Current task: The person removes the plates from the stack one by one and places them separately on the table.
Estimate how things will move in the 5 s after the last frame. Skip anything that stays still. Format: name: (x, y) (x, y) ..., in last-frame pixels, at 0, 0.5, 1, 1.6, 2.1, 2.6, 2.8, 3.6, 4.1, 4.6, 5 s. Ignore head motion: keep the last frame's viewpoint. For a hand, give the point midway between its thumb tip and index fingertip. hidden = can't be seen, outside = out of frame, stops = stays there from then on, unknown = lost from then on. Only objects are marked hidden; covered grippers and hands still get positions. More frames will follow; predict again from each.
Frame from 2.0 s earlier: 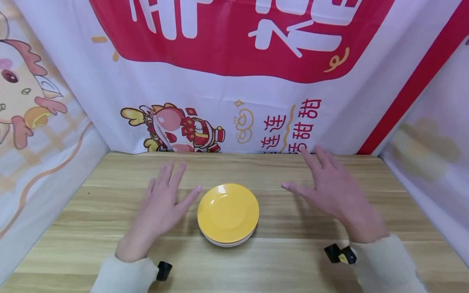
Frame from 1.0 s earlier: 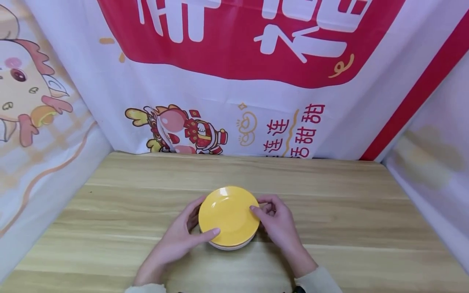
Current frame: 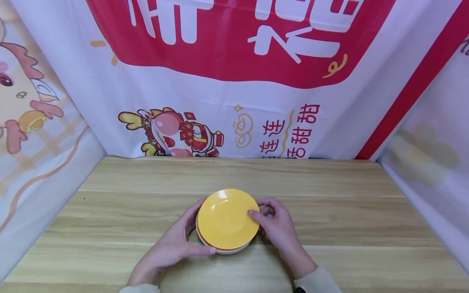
yellow plate: (229, 219) (229, 219) (229, 219) (229, 219) (229, 218) (229, 218) (229, 218) (234, 216) (234, 219) (244, 215) (252, 208)
right hand: (248, 207) (248, 208) (248, 207) (248, 207) (249, 206) (249, 206) (249, 206) (254, 206) (253, 206) (262, 198) (270, 191)

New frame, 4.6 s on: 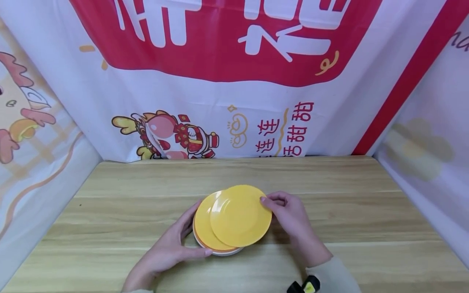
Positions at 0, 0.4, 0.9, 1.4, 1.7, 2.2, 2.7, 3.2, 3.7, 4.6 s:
yellow plate: (241, 216) (249, 208) (267, 195) (279, 190) (288, 188) (309, 181) (326, 178) (336, 177) (343, 174) (347, 175)
right hand: (258, 198) (267, 191) (285, 185) (297, 182) (306, 182) (324, 181) (342, 182) (356, 184) (363, 181) (365, 184)

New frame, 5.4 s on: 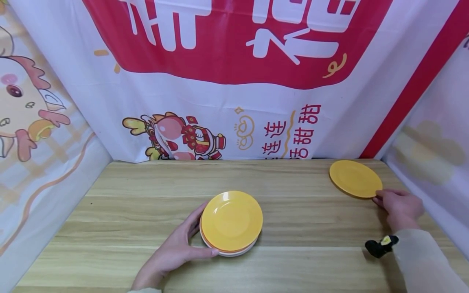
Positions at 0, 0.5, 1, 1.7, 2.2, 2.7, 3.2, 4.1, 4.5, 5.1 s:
right hand: (378, 189) (376, 189) (366, 173) (310, 163) (287, 186) (264, 204) (254, 213) stops

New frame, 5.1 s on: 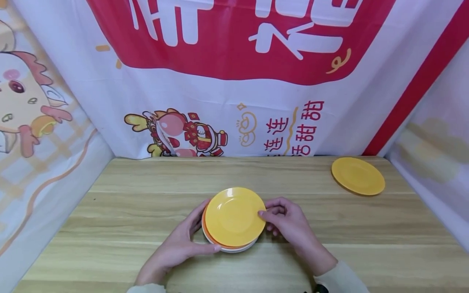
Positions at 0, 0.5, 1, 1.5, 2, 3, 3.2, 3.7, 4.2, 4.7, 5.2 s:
yellow plate: (235, 216) (236, 216) (238, 216) (238, 216) (241, 215) (244, 213) stops
right hand: (257, 208) (258, 208) (260, 206) (260, 207) (263, 203) (265, 199) stops

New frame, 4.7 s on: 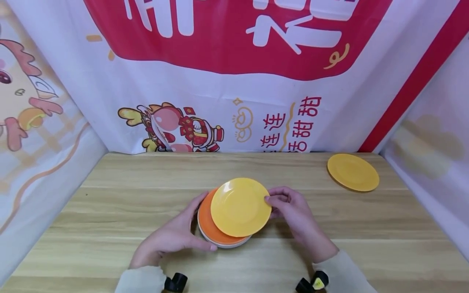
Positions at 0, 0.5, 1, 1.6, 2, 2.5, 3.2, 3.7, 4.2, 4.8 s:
yellow plate: (241, 208) (241, 207) (242, 205) (248, 199) (253, 193) (262, 187) (278, 176) (289, 174) (297, 173) (302, 173)
right hand: (262, 193) (263, 194) (264, 193) (270, 189) (275, 186) (283, 183) (298, 176) (307, 176) (315, 178) (319, 180)

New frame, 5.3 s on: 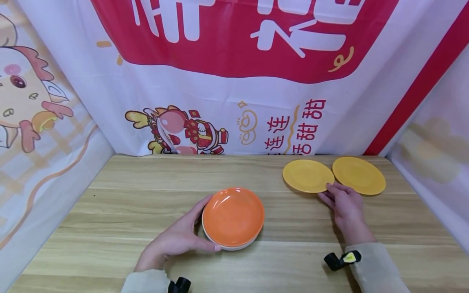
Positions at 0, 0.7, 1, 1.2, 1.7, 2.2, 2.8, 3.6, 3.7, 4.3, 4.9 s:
right hand: (326, 183) (327, 184) (323, 185) (321, 186) (320, 186) (320, 183) (285, 189) (255, 207) stops

